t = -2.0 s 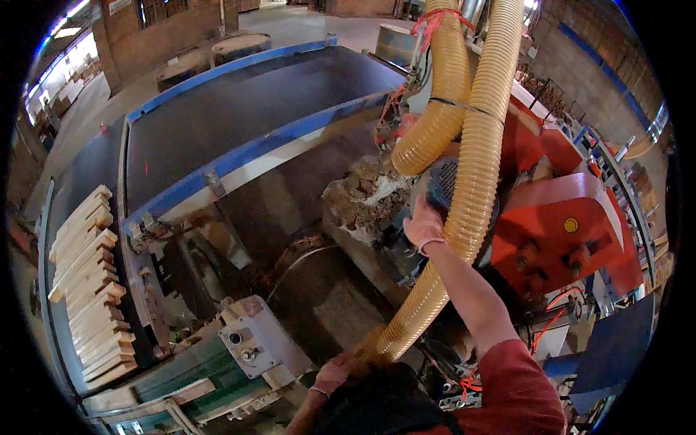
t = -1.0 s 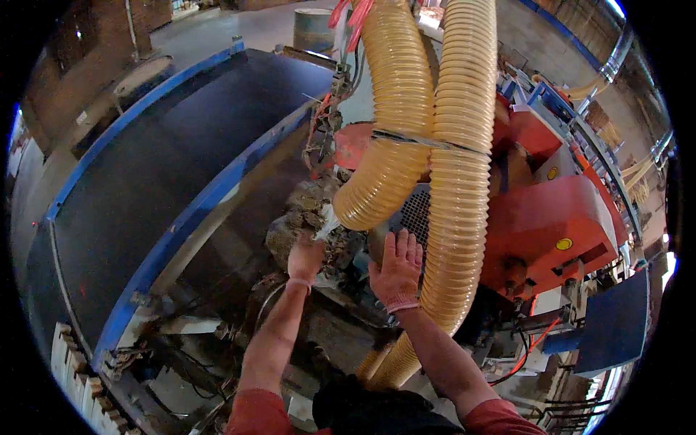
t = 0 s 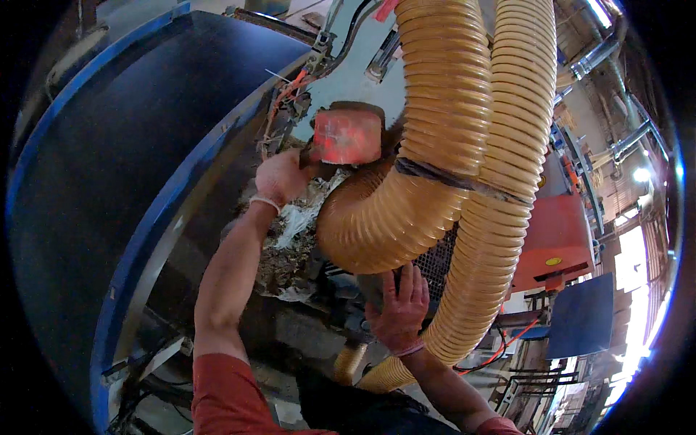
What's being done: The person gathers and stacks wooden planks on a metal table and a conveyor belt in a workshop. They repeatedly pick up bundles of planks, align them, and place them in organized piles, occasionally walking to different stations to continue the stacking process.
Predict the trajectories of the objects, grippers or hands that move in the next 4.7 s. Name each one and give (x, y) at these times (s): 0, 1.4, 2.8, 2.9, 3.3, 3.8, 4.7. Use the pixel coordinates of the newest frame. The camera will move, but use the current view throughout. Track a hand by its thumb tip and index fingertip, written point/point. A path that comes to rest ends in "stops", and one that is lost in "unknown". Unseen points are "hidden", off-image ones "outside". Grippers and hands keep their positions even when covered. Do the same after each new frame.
red glue scoop: (346, 137) (259, 294) (273, 351) (275, 355) (393, 411) (462, 386) (448, 426)
left hand: (316, 170)/(296, 166) (297, 336)/(303, 336) (339, 360)/(344, 350) (346, 363)/(344, 350) (431, 400)/(428, 389) (451, 425)/(437, 422) (391, 360)/(391, 363)
right hand: (372, 302)/(389, 267) (369, 299)/(388, 264) (360, 346)/(371, 309) (360, 381)/(364, 346) (427, 413)/(430, 392) (447, 425)/(441, 418) (447, 425)/(446, 428)

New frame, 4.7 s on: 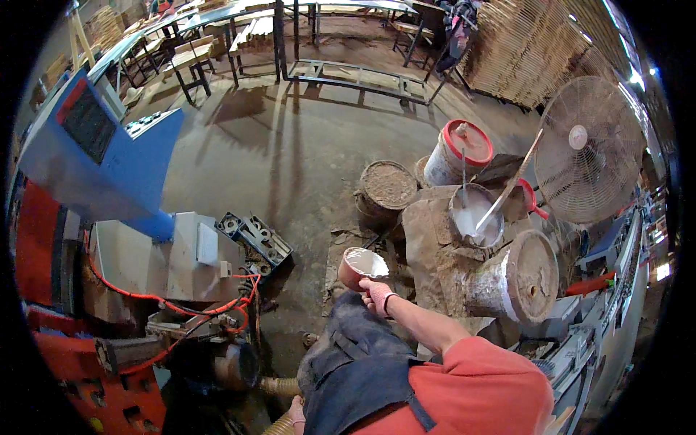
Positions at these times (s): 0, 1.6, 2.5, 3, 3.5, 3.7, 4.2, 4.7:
red glue scoop: (362, 268) (393, 189) hidden hidden hidden hidden hidden hidden
left hand: (295, 393)/(297, 401) (276, 297)/(277, 304) (253, 220)/(257, 226) (219, 154)/(223, 156) (201, 137)/(204, 138) (185, 146)/(187, 147) (148, 125)/(146, 126) (143, 120)/(145, 123)
right hand: (359, 283)/(364, 285) (363, 244)/(363, 245) (313, 163)/(317, 164) (292, 130)/(292, 130) (245, 108)/(242, 108) (231, 98)/(233, 101) (214, 103)/(217, 105) (183, 85)/(183, 86)

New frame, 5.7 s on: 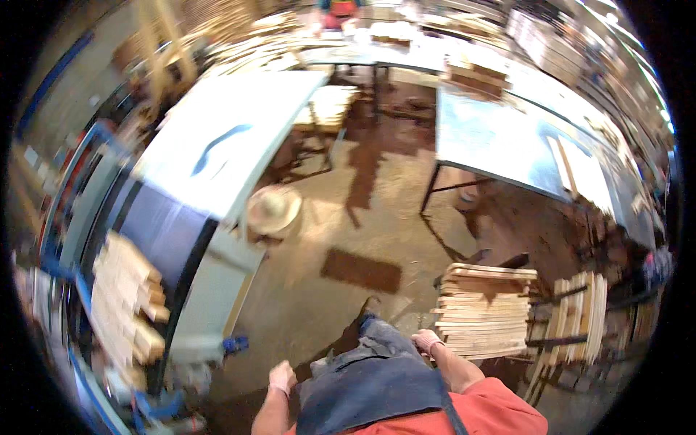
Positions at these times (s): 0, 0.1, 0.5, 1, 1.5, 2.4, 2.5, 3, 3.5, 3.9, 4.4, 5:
left hand: (288, 364)/(291, 367) (297, 357)/(299, 360) (311, 300)/(315, 305) (320, 190)/(319, 195) (345, 143)/(340, 145) (362, 88)/(360, 93) (362, 87)/(361, 92) (349, 79)/(349, 79) (379, 59)/(379, 63) (378, 46)/(371, 50) (379, 43)/(366, 44) (378, 36)/(373, 40)
right hand: (412, 344)/(410, 343) (412, 326)/(412, 326) (410, 269)/(412, 275) (418, 216)/(420, 220) (417, 183)/(416, 189) (407, 121)/(407, 121) (406, 119)/(407, 119) (413, 97)/(415, 103) (422, 54)/(425, 57) (415, 48)/(419, 49) (412, 46)/(415, 50) (415, 42)/(415, 45)

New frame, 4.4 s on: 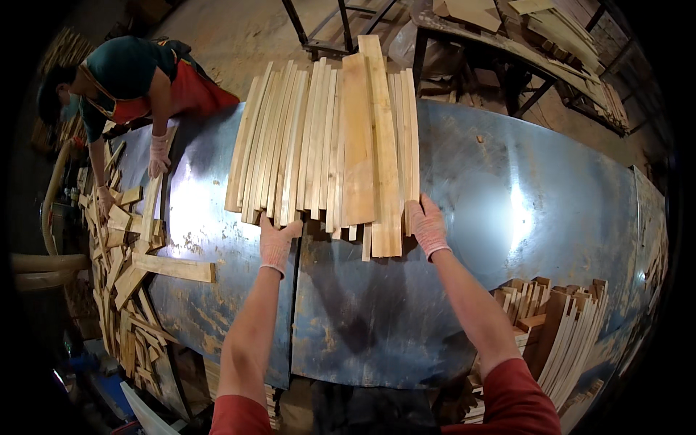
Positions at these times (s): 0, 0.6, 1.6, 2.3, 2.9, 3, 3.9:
large bundle of wooden planks: (348, 152) (350, 156) (374, 290) (374, 344) (379, 351) stops
long wooden plank: (382, 147) (382, 147) (420, 278) (407, 337) (393, 350) (389, 351) (352, 360)
left hand: (299, 223)/(265, 212) (289, 199)/(279, 195) (333, 332)/(315, 316) (382, 382)/(367, 355) (369, 391)/(369, 363) (366, 394)/(371, 368) (362, 364)/(357, 349)
right hand: (411, 201)/(418, 193) (422, 176)/(422, 180) (439, 312)/(447, 309) (392, 371)/(414, 354) (377, 380)/(382, 365) (376, 381)/(380, 365) (378, 393)/(381, 378)

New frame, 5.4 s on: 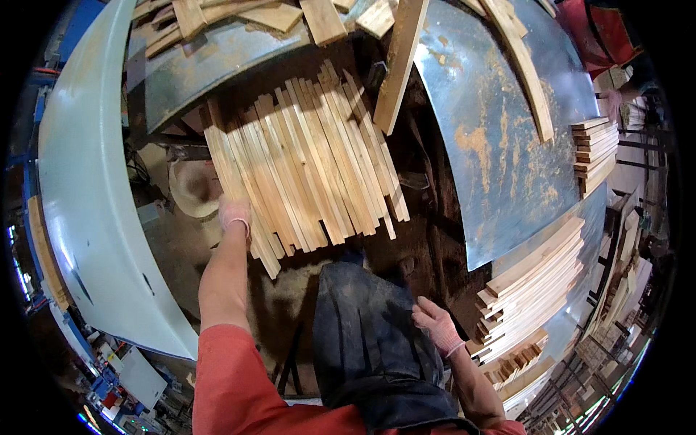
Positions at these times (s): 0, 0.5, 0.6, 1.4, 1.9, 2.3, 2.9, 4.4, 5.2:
large bundle of wooden planks: (531, 288) (531, 288) (531, 288) (536, 289) (541, 290) (532, 302) (512, 357) (81, 284) (62, 279)
left hand: (244, 198)/(232, 198) (245, 198)/(216, 195) (270, 210)/(243, 194) (517, 227)/(515, 198) (534, 248)/(523, 228) (519, 266)/(511, 251) (445, 360)/(432, 300) (73, 284)/(71, 276) (63, 283)/(56, 271)
right hand: (415, 315)/(416, 300) (411, 309)/(409, 301) (416, 309)/(413, 304) (521, 321)/(523, 324) (525, 315)/(523, 308) (522, 324)/(516, 313) (536, 322)/(532, 301) (90, 254)/(88, 252) (65, 269)/(68, 257)

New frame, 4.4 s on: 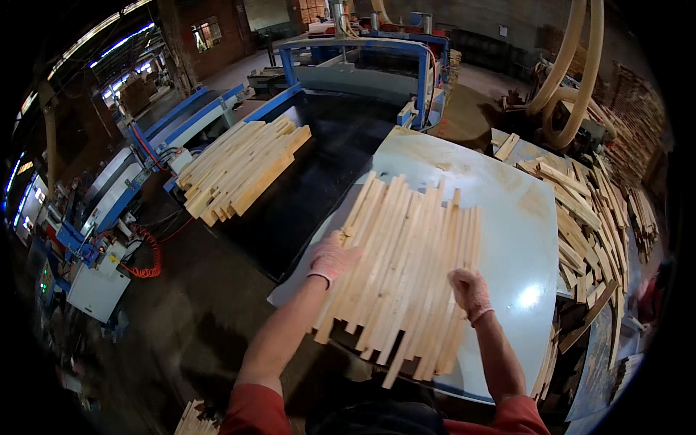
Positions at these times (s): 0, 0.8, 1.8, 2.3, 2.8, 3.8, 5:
large bundle of wooden planks: (400, 272) (287, 203) (293, 203) (273, 197) (269, 196) (289, 141) (289, 141)
small bunch of wooden planks: hidden (337, 230) (354, 239) (344, 246) stops
left hand: (360, 250)/(338, 235) (284, 209)/(278, 187) (275, 214)/(271, 190) (204, 192)/(201, 182) (187, 164)/(177, 153) (216, 298)/(214, 301) (237, 297)/(233, 303)
right hand: (456, 276)/(461, 275) (340, 222)/(363, 225) (352, 224)/(390, 207) (329, 212)/(347, 217) (332, 215)/(341, 225) (319, 241)/(340, 242) (278, 363)/(287, 369)

